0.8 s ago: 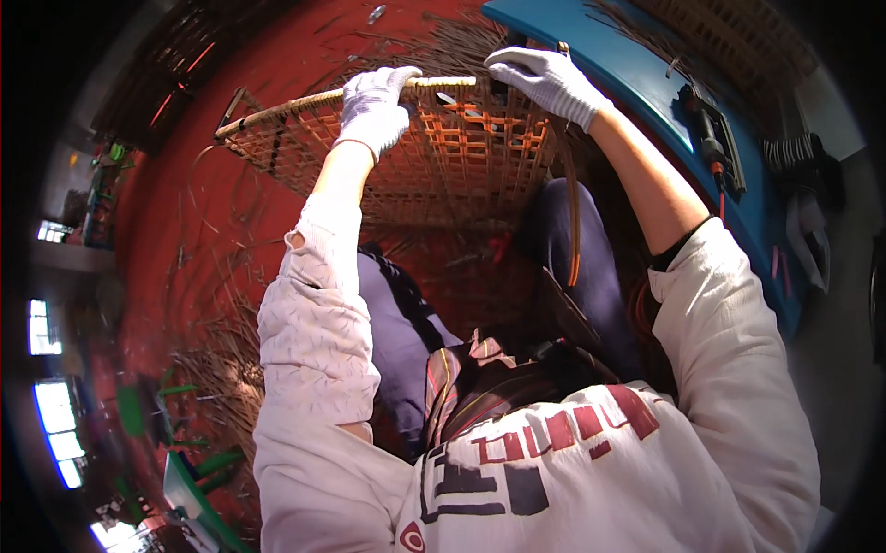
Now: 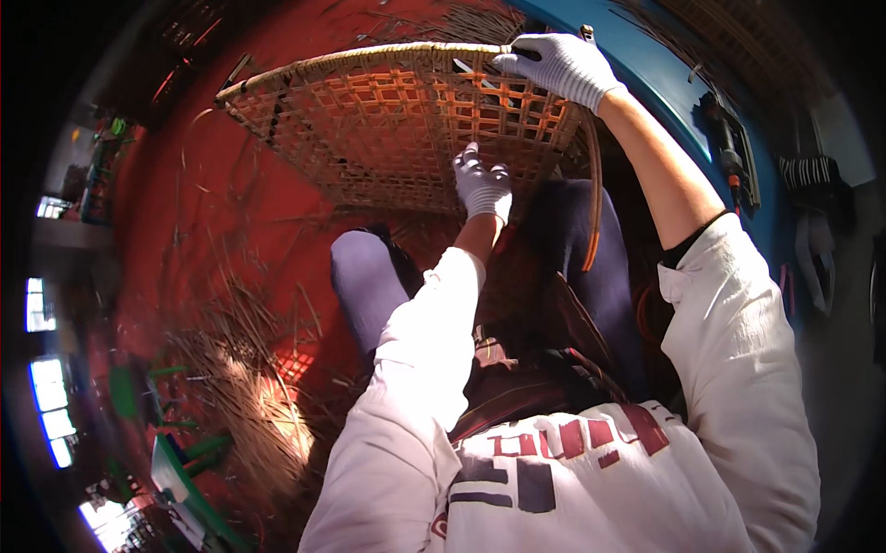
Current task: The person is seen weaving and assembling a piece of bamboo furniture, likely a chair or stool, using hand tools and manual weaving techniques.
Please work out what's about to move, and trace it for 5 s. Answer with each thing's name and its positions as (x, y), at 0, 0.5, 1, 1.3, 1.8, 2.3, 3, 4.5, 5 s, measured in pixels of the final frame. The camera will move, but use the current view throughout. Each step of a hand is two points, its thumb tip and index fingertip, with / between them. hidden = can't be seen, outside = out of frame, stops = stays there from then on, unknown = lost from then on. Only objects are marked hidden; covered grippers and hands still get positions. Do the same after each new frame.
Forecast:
woven bamboo furniture frame: (413, 127) (413, 120) (423, 115) (424, 115) (425, 106) (431, 106) (432, 108) (391, 131) (414, 152)
left hand: (496, 167)/(474, 150) (502, 155)/(462, 147) (501, 152)/(457, 148) (490, 165)/(459, 154) (483, 171)/(466, 164) (499, 162)/(482, 167) (484, 193)/(474, 198) (382, 110)/(379, 109) (454, 87)/(442, 94)
right hand: (499, 61)/(515, 50) (496, 56)/(514, 51) (500, 54)/(516, 56) (501, 53)/(517, 54) (494, 37)/(512, 34) (497, 36)/(514, 33) (504, 28)/(522, 28) (524, 41)/(514, 53) (632, 51)/(604, 55)

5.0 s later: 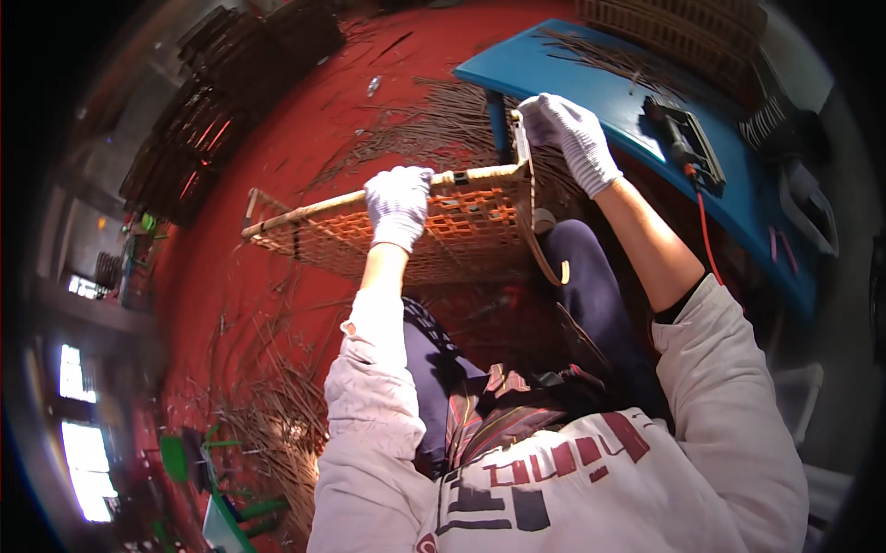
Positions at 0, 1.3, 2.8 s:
woven bamboo furniture frame: (408, 232) (389, 244) (399, 251)
flexible bamboo binding strip: (540, 259) (627, 186) (525, 176)
left hand: (425, 174)/(420, 181) (498, 190)/(493, 191) (536, 207)/(510, 194)
right hand: (536, 101)/(520, 113) (565, 186)/(548, 186) (504, 122)/(496, 128)

